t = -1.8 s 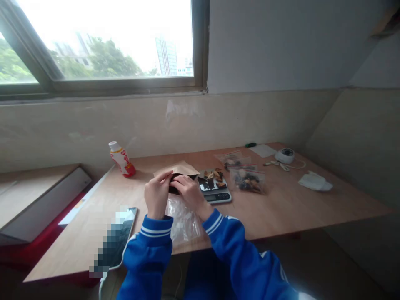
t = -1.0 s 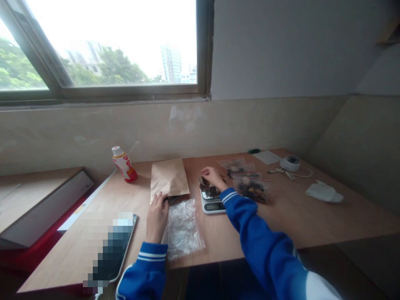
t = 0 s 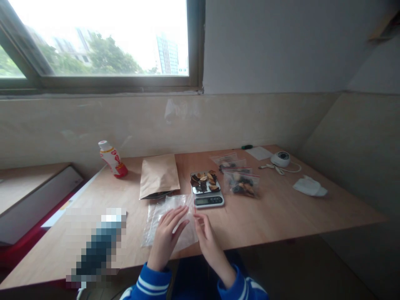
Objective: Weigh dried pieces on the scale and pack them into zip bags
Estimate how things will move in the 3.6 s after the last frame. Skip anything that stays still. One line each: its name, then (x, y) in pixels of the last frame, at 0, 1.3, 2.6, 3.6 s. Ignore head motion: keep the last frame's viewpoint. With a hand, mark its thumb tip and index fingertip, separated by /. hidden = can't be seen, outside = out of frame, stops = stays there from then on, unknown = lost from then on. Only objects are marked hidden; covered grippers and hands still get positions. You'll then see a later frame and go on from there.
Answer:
clear zip bag: (174, 223) (176, 188) (181, 187) (182, 187)
pile of dried pieces: (205, 181) (205, 181) (202, 170) (204, 182)
left hand: (186, 222)/(190, 210) (168, 192)/(167, 184) (174, 188)/(173, 183) (174, 188)/(173, 184)
right hand: (197, 221)/(194, 217) (214, 190)/(213, 176) (202, 171)/(201, 163) (198, 187)/(204, 176)

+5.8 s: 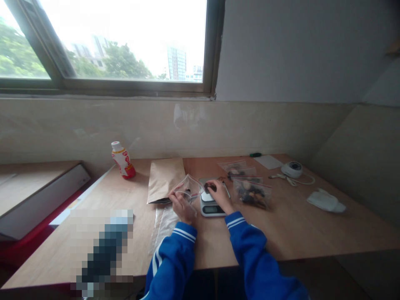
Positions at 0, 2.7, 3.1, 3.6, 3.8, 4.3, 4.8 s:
clear zip bag: (188, 194) (194, 203) (215, 201) (214, 208) (215, 206) (217, 212) (216, 205)
pile of dried pieces: (209, 187) (195, 205) (215, 204) (215, 211) (214, 211) (217, 217) (215, 210)
left hand: (177, 193)/(179, 186) (193, 190)/(198, 191) (196, 191)/(206, 187) (202, 194)/(208, 196) (201, 193)/(204, 196) (207, 198)/(208, 199) (199, 192)/(201, 192)
right hand: (209, 187)/(206, 184) (208, 193)/(205, 193) (231, 193)/(229, 194) (232, 199)/(230, 200) (236, 197)/(235, 198) (230, 200)/(229, 200) (239, 199)/(238, 199)

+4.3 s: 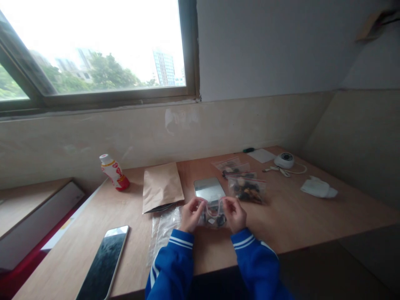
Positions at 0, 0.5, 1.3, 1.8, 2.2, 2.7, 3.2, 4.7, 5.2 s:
pile of dried pieces: (214, 218) (212, 212) stops
left hand: (202, 201)/(203, 201) (194, 196)/(196, 195) (196, 196)/(196, 197) (198, 196)/(199, 197) (199, 196)/(200, 198) (202, 200)/(201, 200) (200, 198)/(198, 201) (203, 200)/(203, 201) (204, 201)/(204, 201)
right hand: (225, 200)/(225, 199) (233, 197)/(233, 198) (235, 195)/(233, 195) (232, 195)/(232, 195) (228, 196)/(227, 197) (232, 195)/(232, 197) (231, 195)/(230, 196) (223, 199)/(221, 198) (224, 199)/(224, 199)

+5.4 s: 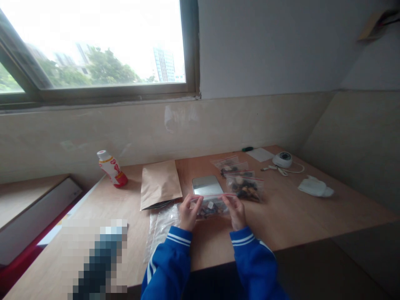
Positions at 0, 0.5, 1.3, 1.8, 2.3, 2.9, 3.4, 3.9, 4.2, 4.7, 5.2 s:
clear zip bag: (211, 207) (211, 208) (211, 208) (211, 209) (211, 208) (211, 208) (212, 208) (213, 212) (247, 193) (248, 189) (249, 192)
pile of dried pieces: (211, 209) (211, 210) (211, 211) (211, 212) (211, 211) (211, 212) (212, 212) (213, 217) (247, 198) stops
left hand: (202, 198)/(201, 199) (207, 199)/(204, 197) (208, 201)/(207, 200) (210, 202)/(209, 203) (208, 202)/(207, 201) (209, 201)/(208, 203) (210, 203)/(210, 203) (203, 198)/(208, 195) (200, 198)/(202, 188) (178, 205)/(186, 189) (166, 191)/(169, 182)
right hand: (223, 197)/(222, 197) (218, 198)/(216, 198) (218, 199)/(218, 199) (215, 201)/(214, 201) (215, 200)/(213, 200) (215, 200)/(214, 202) (213, 202)/(212, 203) (225, 196)/(219, 197) (260, 180)/(264, 179) (240, 192)/(246, 182) (174, 210)/(167, 200)

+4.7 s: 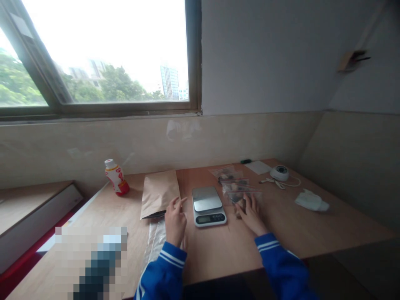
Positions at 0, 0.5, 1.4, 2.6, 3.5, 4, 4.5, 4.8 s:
brown paper pouch: (160, 194) (167, 190) (171, 193) (172, 186) (171, 195) (171, 196) (172, 193) (173, 190)
left hand: (178, 215)/(186, 199) (167, 200)/(170, 192) (174, 199)/(177, 194) (172, 192)/(175, 187) (175, 203)/(178, 198) (175, 203)/(178, 198) (175, 199)/(179, 194) (174, 198)/(176, 193)
right hand: (239, 204)/(245, 194) (174, 220)/(168, 209) unknown

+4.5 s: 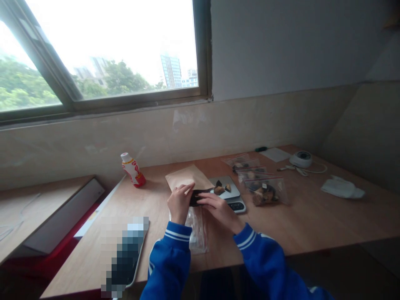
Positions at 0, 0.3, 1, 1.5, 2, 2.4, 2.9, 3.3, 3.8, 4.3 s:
dark brown dried piece: hidden (223, 225) (223, 225) (223, 225) (223, 225) (223, 225) (223, 225) (219, 226) (211, 183) (210, 184)
left hand: (191, 189)/(194, 184) (189, 187)/(192, 182) (190, 189)/(192, 184) (191, 191)/(193, 186) (191, 191)/(193, 186) (191, 192)/(193, 187) (191, 192)/(193, 187) (191, 192)/(193, 187) (184, 192)/(187, 186) (185, 191)/(187, 185)
right hand: (204, 204)/(196, 204) (229, 187)/(226, 184) (224, 177)/(223, 173) (236, 185)/(231, 181) (233, 185)/(230, 185) (232, 184)/(229, 185) (231, 195)/(225, 193) (220, 240)/(213, 235) (211, 186)/(212, 185) (220, 243)/(214, 246)

